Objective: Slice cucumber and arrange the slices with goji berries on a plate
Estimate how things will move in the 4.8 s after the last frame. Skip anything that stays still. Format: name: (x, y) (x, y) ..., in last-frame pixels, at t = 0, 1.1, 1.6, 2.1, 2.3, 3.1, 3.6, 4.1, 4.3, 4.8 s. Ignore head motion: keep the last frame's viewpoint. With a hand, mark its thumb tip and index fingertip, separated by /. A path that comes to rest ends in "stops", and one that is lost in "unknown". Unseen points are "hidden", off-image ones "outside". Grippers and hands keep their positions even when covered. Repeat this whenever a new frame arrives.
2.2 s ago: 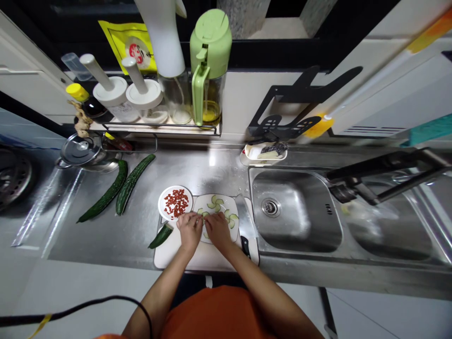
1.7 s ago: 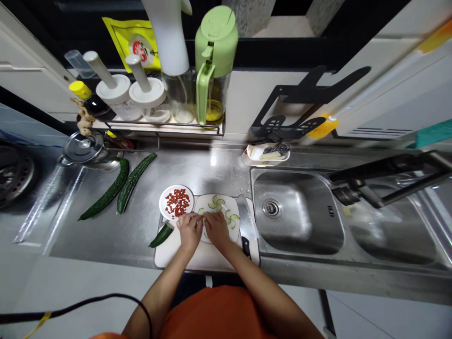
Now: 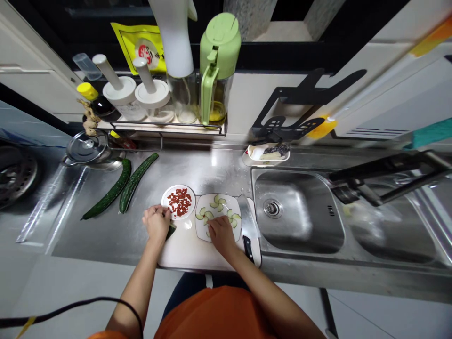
left hand: (169, 211)/(168, 211) (180, 211)/(181, 211) unknown
right hand: (212, 225)/(207, 225) (192, 215)/(190, 215) (186, 208)/(184, 211) (189, 207)/(186, 208) (197, 210)/(194, 210) (226, 209)/(221, 204) (225, 208)/(220, 203) (225, 210)/(221, 204) (226, 210)/(221, 204) (221, 218)/(216, 215)

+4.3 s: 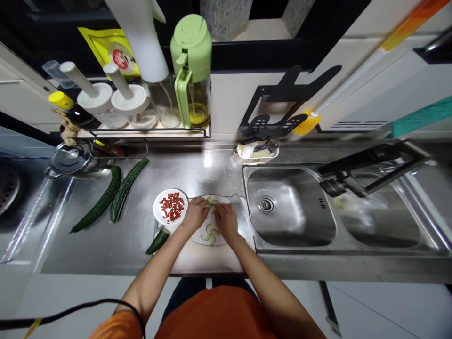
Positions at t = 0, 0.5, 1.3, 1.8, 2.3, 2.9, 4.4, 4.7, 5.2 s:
left hand: (208, 208)/(211, 205) (160, 207)/(160, 203) (164, 209)/(166, 208) (218, 220)/(220, 222) (227, 219)/(225, 222) (226, 218)/(224, 222) (165, 218)/(166, 218) (165, 218)/(166, 219) (186, 226)/(187, 226)
right hand: (218, 211)/(214, 206) (214, 220)/(209, 217) (212, 224)/(207, 222) (236, 229)/(230, 225) (235, 229)/(228, 222) (233, 227)/(227, 220) (214, 234)/(210, 235) stops

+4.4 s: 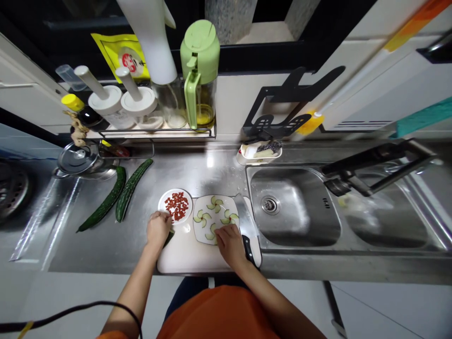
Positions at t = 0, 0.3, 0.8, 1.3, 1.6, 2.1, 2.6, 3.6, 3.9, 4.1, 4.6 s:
left hand: (170, 217)/(170, 217) (169, 217)/(171, 219) (191, 226)/(192, 226) (213, 235)/(214, 237) (213, 235)/(214, 238) (213, 234)/(214, 237) (212, 235)/(214, 237) (213, 235)/(215, 237) (213, 234)/(214, 237) (213, 234)/(214, 236) (200, 236)/(202, 235)
right hand: (219, 234)/(214, 234) (219, 234)/(214, 234) (222, 233)/(217, 233) (223, 238)/(217, 235) (223, 239)/(215, 235) (223, 238)/(216, 235) (223, 238)/(217, 234) (220, 235)/(218, 237) (220, 235)/(218, 237) (221, 235)/(218, 237) (230, 236)/(226, 235)

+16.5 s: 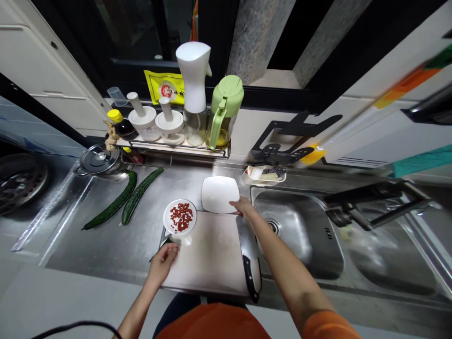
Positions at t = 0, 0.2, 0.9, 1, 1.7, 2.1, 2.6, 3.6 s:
black-handled kitchen knife: (246, 254) (246, 254) (246, 246) (245, 246) (228, 255) (223, 252) (221, 246) (229, 263)
short cut cucumber piece: (165, 244) (165, 244) (165, 248) (166, 248) (216, 252) (219, 252) (219, 248) (218, 242)
left hand: (177, 248)/(178, 246) (176, 249)/(176, 247) (170, 253)/(164, 242) (170, 252)/(165, 242) (216, 258)/(215, 245) (217, 258)/(218, 247) stops
right hand: (228, 202)/(231, 201) (229, 204)/(234, 204) (242, 260)/(247, 253) (242, 262)/(245, 253) (237, 272)/(233, 264) (234, 271)/(229, 264) (238, 268)/(226, 256) (255, 289)/(236, 274)

